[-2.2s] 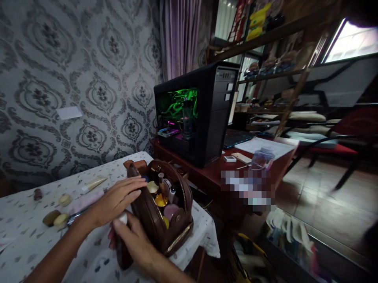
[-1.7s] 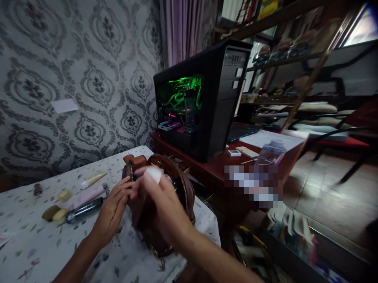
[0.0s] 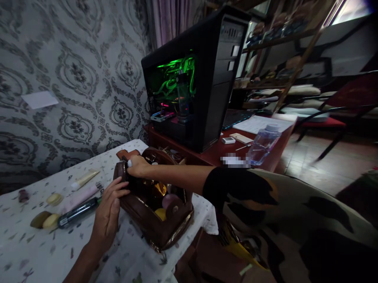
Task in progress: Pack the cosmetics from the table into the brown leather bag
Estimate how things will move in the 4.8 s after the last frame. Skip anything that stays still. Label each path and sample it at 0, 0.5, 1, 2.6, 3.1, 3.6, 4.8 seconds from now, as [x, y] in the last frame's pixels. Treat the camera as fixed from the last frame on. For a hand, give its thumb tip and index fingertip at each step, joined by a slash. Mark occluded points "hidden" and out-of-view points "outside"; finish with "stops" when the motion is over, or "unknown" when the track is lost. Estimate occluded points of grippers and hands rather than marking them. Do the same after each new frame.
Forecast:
left hand: [117, 199]/[129, 193] [117, 199]/[129, 194] [119, 198]/[131, 191] [120, 204]/[132, 187] [86, 205]/[84, 190] [86, 198]/[83, 187] [91, 180]/[87, 177]

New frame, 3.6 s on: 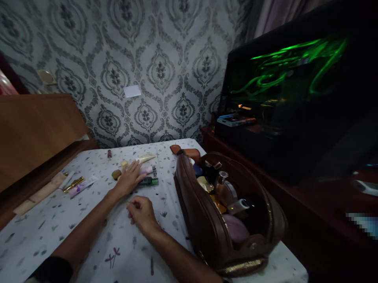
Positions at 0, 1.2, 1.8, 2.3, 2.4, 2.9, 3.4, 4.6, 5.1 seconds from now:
cream cosmetic tube: [145, 159] [145, 159] [145, 159] [145, 159] [145, 159] [152, 166] [157, 173] [148, 218] [151, 230]
pink cosmetic tube: [148, 169] [148, 169] [148, 169] [113, 175] [113, 175] [118, 173] stops
dark green bottle: [147, 182] [147, 182] [145, 177] [134, 177] [132, 177] [124, 176] stops
left hand: [143, 175]/[142, 165] [147, 161]/[145, 158] [156, 180]/[155, 174] [135, 164]/[135, 160] [138, 161]/[135, 155] [150, 158]/[148, 157] [161, 173]/[158, 171] [144, 222]/[151, 209] [141, 234]/[145, 221]
right hand: [127, 204]/[128, 210] [129, 200]/[132, 207] [129, 199]/[132, 206] [129, 199]/[131, 206] [129, 200]/[131, 207] [130, 200]/[131, 207] [128, 202]/[130, 209] [149, 234]/[145, 235] [145, 240]/[163, 209]

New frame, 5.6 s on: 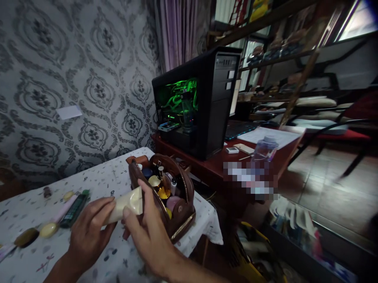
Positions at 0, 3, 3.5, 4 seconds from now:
cream cosmetic tube: [126, 206] [144, 175] [144, 175] hidden
left hand: [113, 212]/[117, 204] [135, 191]/[144, 184] [135, 192]/[141, 179] [95, 206]/[98, 192]

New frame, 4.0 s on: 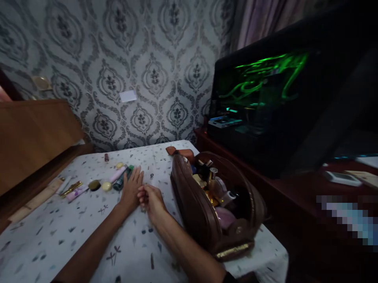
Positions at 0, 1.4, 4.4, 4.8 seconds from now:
pink cosmetic tube: [118, 174] [118, 174] [136, 187] [135, 204]
dark green bottle: [121, 180] [138, 181] [133, 176] [133, 176]
left hand: [137, 183]/[141, 172] [137, 188]/[137, 182] [136, 189]/[134, 183] [136, 213]/[136, 197]
right hand: [141, 182]/[138, 191] [150, 184]/[149, 185] [145, 188]/[145, 183] [148, 188]/[145, 184]

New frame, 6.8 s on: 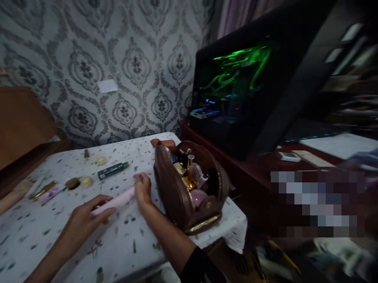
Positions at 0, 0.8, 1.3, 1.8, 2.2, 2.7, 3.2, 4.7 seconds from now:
pink cosmetic tube: [116, 202] [124, 189] [126, 183] [196, 143] [190, 156] [175, 166] [170, 165] [171, 160]
left hand: [114, 206]/[112, 199] [129, 198]/[124, 183] [117, 180]/[124, 188] [166, 164]/[168, 159] [164, 187]/[176, 176] [163, 187]/[177, 175] [163, 188]/[177, 175] [166, 188]/[178, 173]
right hand: [137, 177]/[133, 177] [124, 179]/[124, 180] [137, 168]/[136, 179] [225, 132]/[212, 146] [203, 143]/[202, 157] [177, 155]/[180, 166] [175, 157]/[174, 163] [175, 157]/[168, 152]

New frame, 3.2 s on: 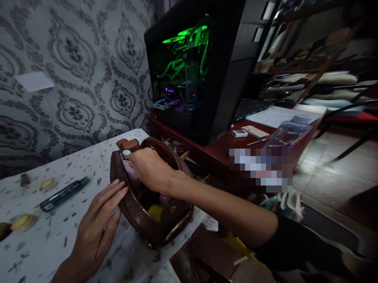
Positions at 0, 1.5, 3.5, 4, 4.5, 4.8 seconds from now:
pink cosmetic tube: [132, 171] [133, 165] [143, 180] [144, 172] [146, 164] [146, 164]
left hand: [117, 210]/[129, 189] [122, 208]/[131, 186] [120, 208]/[130, 186] [120, 208]/[131, 186] [104, 206]/[107, 184] [56, 185]/[47, 176]
right hand: [130, 163]/[134, 169] [132, 163]/[123, 158] [144, 164]/[130, 156] unknown

